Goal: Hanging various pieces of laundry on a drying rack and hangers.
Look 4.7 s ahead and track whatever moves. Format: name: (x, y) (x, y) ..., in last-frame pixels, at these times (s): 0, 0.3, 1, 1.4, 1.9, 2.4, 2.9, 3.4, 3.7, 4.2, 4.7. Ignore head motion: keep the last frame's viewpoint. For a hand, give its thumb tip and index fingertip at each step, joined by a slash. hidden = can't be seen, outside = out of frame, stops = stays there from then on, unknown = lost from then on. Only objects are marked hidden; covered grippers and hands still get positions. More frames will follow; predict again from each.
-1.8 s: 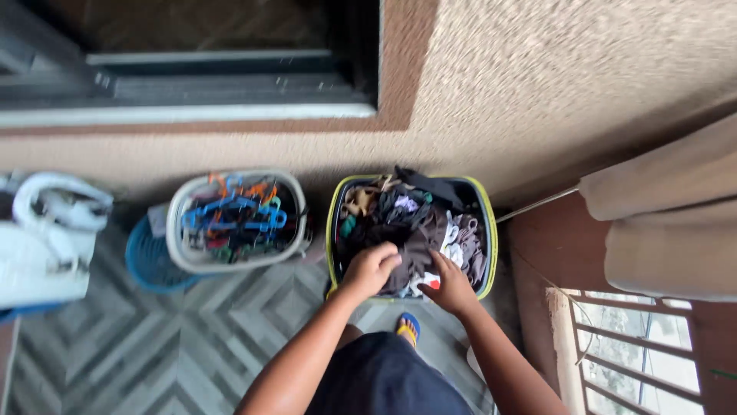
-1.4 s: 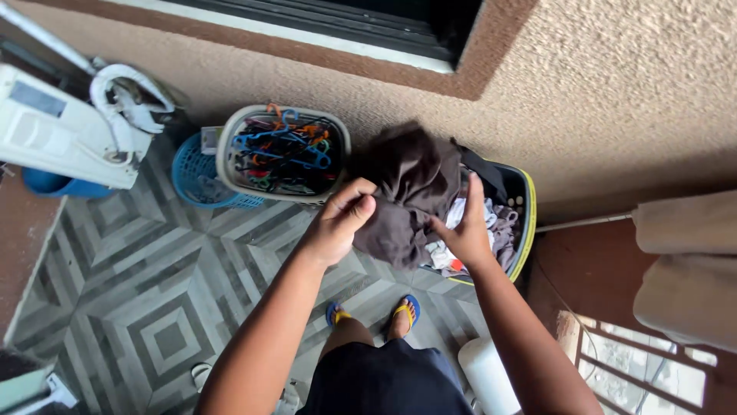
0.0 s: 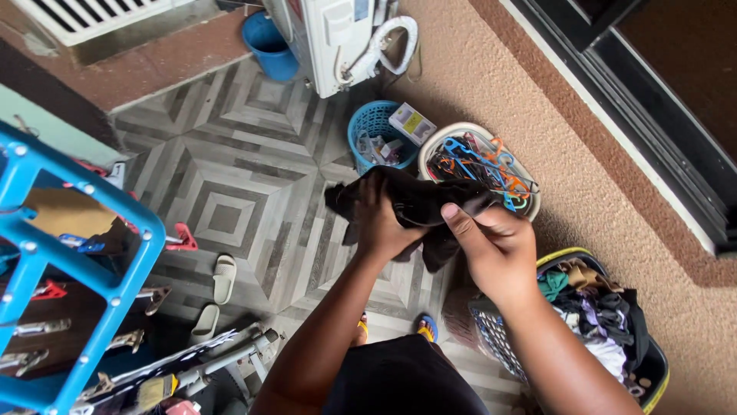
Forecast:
dark brown T-shirt: (417, 205) (449, 224) (476, 250) (439, 265) (426, 267) (382, 357) (409, 301) (418, 238) (412, 216) (437, 211) (415, 248)
left hand: (423, 218)/(385, 175) (378, 217)/(371, 206) (392, 271)/(377, 254) (328, 297)/(313, 291) (283, 244)/(283, 211) (311, 353)/(314, 340) (343, 308)/(339, 301) (411, 236)/(410, 234) (395, 230)/(395, 225) (407, 214)/(409, 209) (399, 246)/(399, 242)
right hand: (449, 214)/(446, 232) (509, 197)/(527, 196) (543, 199)/(548, 180) (537, 191)/(531, 189) (555, 139)/(541, 127) (449, 267)/(439, 261) (476, 227)/(475, 221) (488, 206)/(491, 203) (483, 204)/(482, 191) (484, 204)/(480, 203) (478, 213)/(479, 209)

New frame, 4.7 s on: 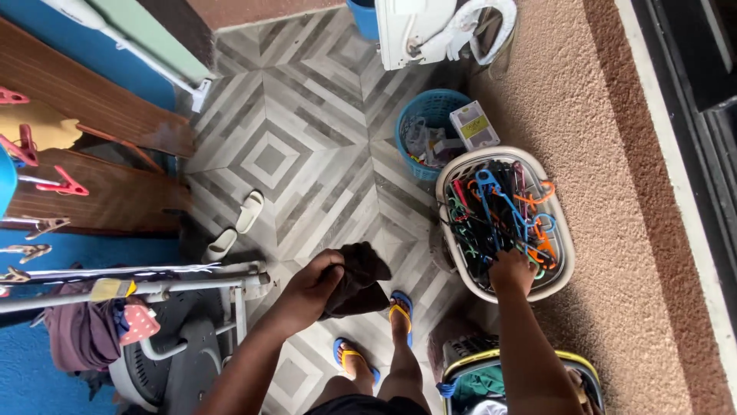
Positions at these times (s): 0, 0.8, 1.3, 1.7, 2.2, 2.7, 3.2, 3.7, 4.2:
dark brown T-shirt: (357, 280) (253, 351) (192, 378) (133, 400) (177, 399) outside outside outside outside
black clothes hanger: hidden (465, 245) (286, 256) (148, 283) (245, 316) (192, 369) (183, 375) (134, 402) outside
left hand: (339, 272)/(345, 266) (208, 304)/(218, 300) (86, 375)/(100, 368) outside outside outside outside outside outside
right hand: (495, 261)/(499, 258) (423, 322)/(383, 323) (285, 268)/(277, 272) (254, 288)/(260, 285) (300, 311)/(306, 303) (202, 387)/(208, 368) (178, 413)/(174, 397) (244, 315)/(257, 292) outside

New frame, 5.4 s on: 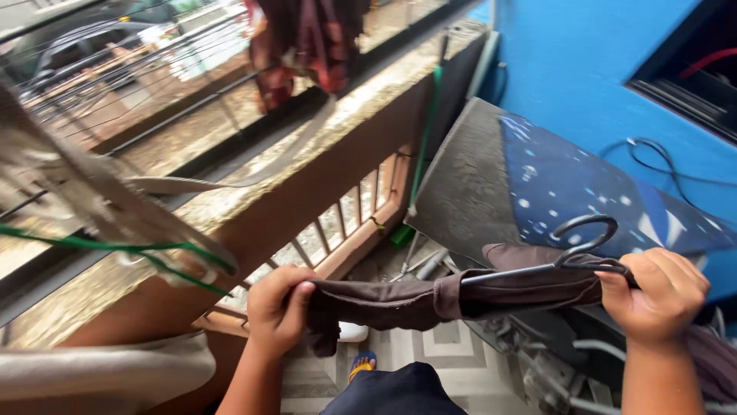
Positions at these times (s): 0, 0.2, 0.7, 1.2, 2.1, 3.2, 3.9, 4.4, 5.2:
dark brown T-shirt: (443, 297) (389, 279) (304, 254) (317, 179) (257, 179) (296, 246) stops
black clothes hanger: (564, 263) (474, 212) (318, 133) (308, 40) (205, 43) hidden hidden hidden hidden
left hand: (311, 281)/(314, 276) (242, 287)/(251, 289) (180, 304)/(193, 281) (142, 275)/(155, 244) (91, 379)/(89, 372) outside outside outside outside
right hand: (600, 263)/(625, 272) (507, 204)/(525, 212) (342, 130)/(359, 130) (332, 35)/(352, 41) (394, 138)/(391, 137) (353, 367)/(351, 365) outside outside outside

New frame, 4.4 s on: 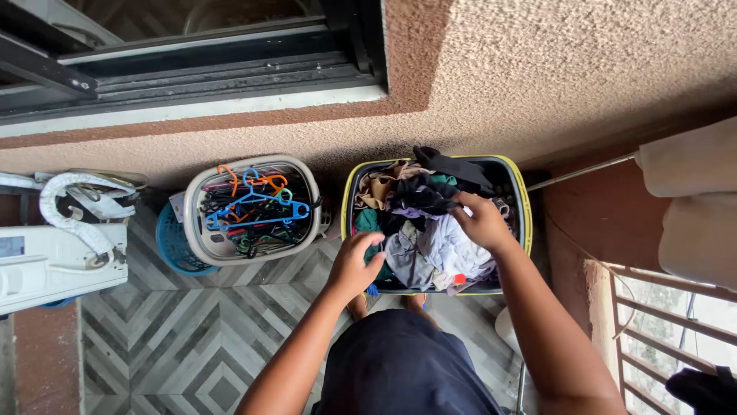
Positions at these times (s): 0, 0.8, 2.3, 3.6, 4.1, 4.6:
dark gray underwear: (424, 196) (480, 252) (381, 293) (388, 335) (338, 312) (390, 300)
left hand: (382, 254)/(379, 238) (483, 267)/(489, 214) (417, 322)/(407, 247) (292, 342)/(293, 338) (336, 335)/(348, 282) (381, 305)/(390, 278)
right hand: (451, 210)/(453, 202) (486, 280)/(471, 262) (424, 325)/(421, 317) (483, 321)/(480, 312) (353, 354)/(354, 332) (414, 314)/(398, 310)

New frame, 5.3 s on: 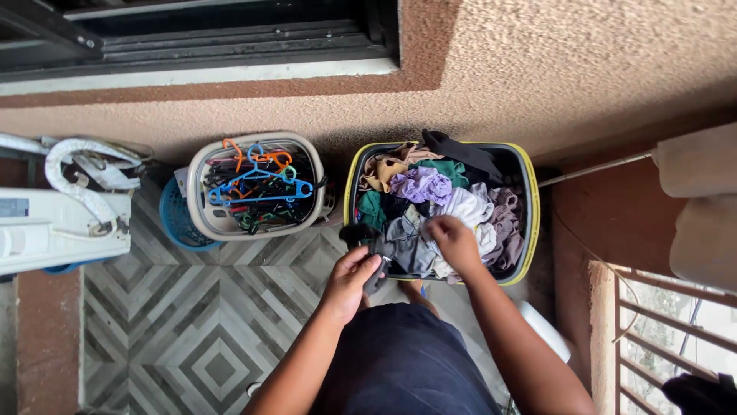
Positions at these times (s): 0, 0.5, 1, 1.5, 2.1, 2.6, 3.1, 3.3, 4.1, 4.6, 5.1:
dark gray underwear: (371, 248) (363, 232) (358, 221) (367, 190) (342, 244) (310, 225) (342, 242) (351, 237) (328, 261) (316, 314) (322, 263)
lavender garment: (421, 184) (414, 182) (426, 221) (498, 205) (470, 218) (426, 209) stops
small black sock: hidden hidden hidden hidden hidden hidden (445, 192) (465, 173) (301, 247) (292, 283) hidden
black briefs: hidden hidden hidden hidden hidden hidden hidden hidden hidden (398, 205) (427, 234)
left hand: (377, 261)/(383, 251) (346, 254)/(336, 240) (423, 255)/(401, 206) (309, 202)/(317, 212) (322, 229)/(315, 212) (325, 245)/(312, 241) (321, 250)/(311, 250) (351, 249)/(343, 241) (298, 263)/(299, 261) (290, 290)/(294, 291) (326, 259)/(331, 259)
right hand: (431, 226)/(432, 224) (441, 192)/(439, 183) (480, 194)/(475, 191) (593, 171)/(595, 173) (497, 176)/(497, 169) (422, 233)/(414, 215) (454, 190)/(456, 196) (491, 181)/(497, 190) (421, 213)/(421, 204) (408, 217)/(403, 196) (443, 206)/(451, 206)

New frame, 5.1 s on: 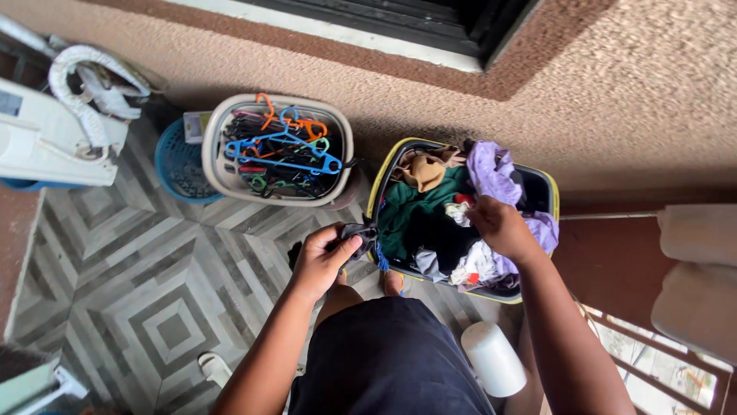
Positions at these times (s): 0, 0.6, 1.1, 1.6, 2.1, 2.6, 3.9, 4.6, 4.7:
dark gray underwear: (351, 242) (388, 230) (458, 252) (430, 277) (421, 301) (385, 328) outside outside outside
black briefs: (447, 239) (573, 186) (545, 257) (534, 214) (457, 231) (452, 259) (239, 335) (253, 411) outside
left hand: (358, 239)/(360, 240) (386, 226)/(389, 225) (475, 273)/(473, 224) (446, 229)/(445, 227) (412, 210)/(444, 231) (430, 280)/(423, 253) (144, 412)/(100, 402) (180, 392)/(168, 382) (170, 405)/(155, 395)
right hand: (470, 215)/(476, 217) (705, 175)/(676, 207) outside/(736, 254) (725, 199)/(711, 206) (460, 305)/(481, 251) (466, 233)/(444, 230) (348, 271)/(330, 240) (335, 383)/(289, 384) outside

